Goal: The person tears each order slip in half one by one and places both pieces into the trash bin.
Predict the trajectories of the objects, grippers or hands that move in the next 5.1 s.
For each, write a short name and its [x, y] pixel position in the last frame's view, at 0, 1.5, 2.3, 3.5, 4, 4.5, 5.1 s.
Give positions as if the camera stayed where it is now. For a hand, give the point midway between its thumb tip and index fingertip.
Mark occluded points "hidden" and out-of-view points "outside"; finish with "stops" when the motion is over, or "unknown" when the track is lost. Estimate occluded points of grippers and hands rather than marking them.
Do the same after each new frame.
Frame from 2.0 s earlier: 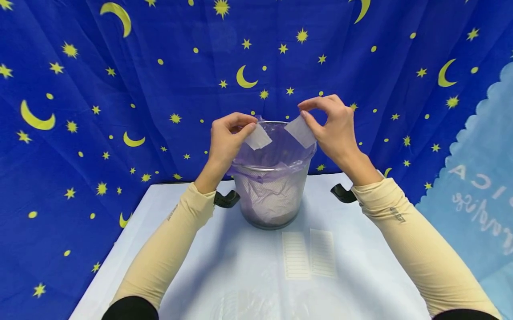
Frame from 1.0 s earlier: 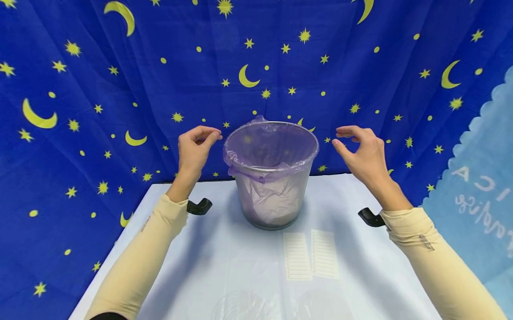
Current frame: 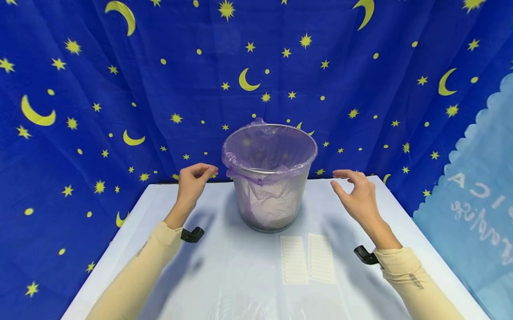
left hand: [214, 168] [219, 209] [223, 218] [274, 258] [276, 260] [276, 261] [274, 256]
right hand: [333, 178] [320, 215] [319, 223] [297, 241] [296, 244] [294, 248] [289, 255]

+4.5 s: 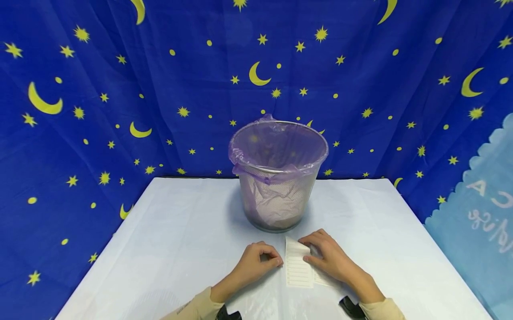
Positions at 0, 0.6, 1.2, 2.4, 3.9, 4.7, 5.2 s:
white lined order slip: [299, 262] [293, 265] [286, 258] [284, 269] [283, 230] [286, 215] [287, 203]
left hand: [280, 263] [279, 257] [276, 256] [280, 257] [282, 218] [285, 203] [287, 190]
right hand: [300, 250] [295, 257] [290, 253] [281, 263] [283, 221] [288, 207] [290, 194]

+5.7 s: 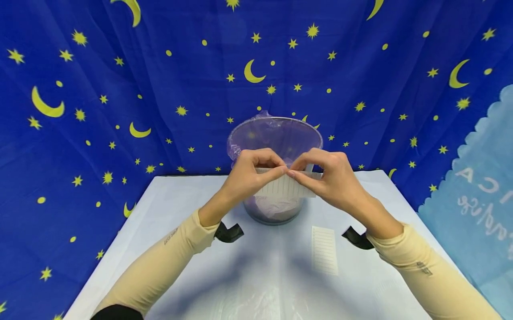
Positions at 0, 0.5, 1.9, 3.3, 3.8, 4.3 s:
white lined order slip: [285, 185] [289, 171] [285, 136] [284, 133] [305, 127] [312, 114]
left hand: [286, 171] [288, 156] [283, 119] [279, 123] [277, 129] [272, 119]
right hand: [289, 174] [292, 158] [287, 119] [285, 119] [292, 106] [305, 92]

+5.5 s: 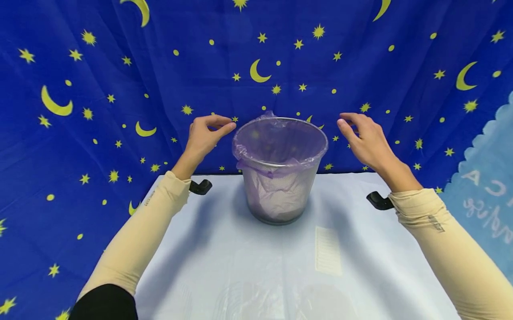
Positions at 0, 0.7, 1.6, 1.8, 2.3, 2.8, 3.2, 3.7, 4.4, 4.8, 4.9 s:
left hand: [232, 122] [222, 137] [226, 165] [226, 170] [227, 182] [228, 190] [230, 196] [227, 202] [240, 212] [254, 222] [255, 222]
right hand: [337, 117] [343, 141] [340, 177] [340, 182] [336, 196] [334, 204] [335, 209] [340, 212] [325, 224] [322, 231] [322, 231]

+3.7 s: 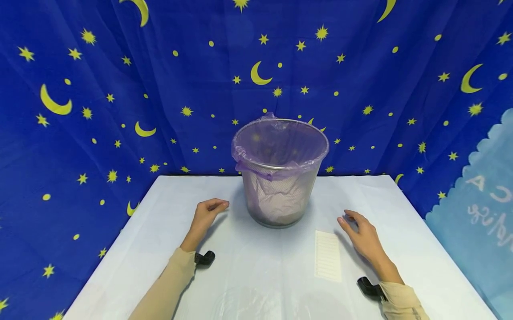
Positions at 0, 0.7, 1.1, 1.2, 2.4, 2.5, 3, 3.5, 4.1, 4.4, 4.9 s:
white lined order slip: [328, 256] [328, 256] [328, 256] [328, 256] [301, 271] [298, 269] [291, 259] [284, 256] [286, 262] stops
left hand: [226, 203] [239, 214] [253, 224] [254, 225] [283, 251] [284, 254] [285, 256] [280, 246] [282, 251] stops
right hand: [341, 215] [325, 228] [322, 234] [322, 235] [294, 253] [292, 252] [296, 239] [290, 248] [287, 254] [285, 257] [285, 253]

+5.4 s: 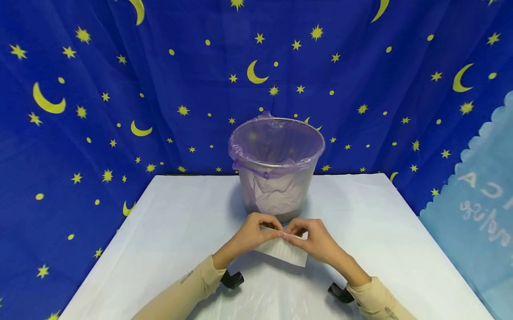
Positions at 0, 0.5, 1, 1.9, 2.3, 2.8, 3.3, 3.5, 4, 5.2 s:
white lined order slip: [283, 248] [284, 236] [284, 227] [286, 207] [286, 197] [288, 188] [289, 172] [289, 168] [289, 150] [283, 118]
left hand: [282, 234] [282, 223] [283, 215] [285, 196] [285, 185] [286, 173] [289, 158] [289, 154] [287, 135] [282, 104]
right hand: [283, 238] [282, 227] [283, 219] [286, 199] [286, 189] [289, 176] [292, 162] [292, 158] [291, 139] [284, 106]

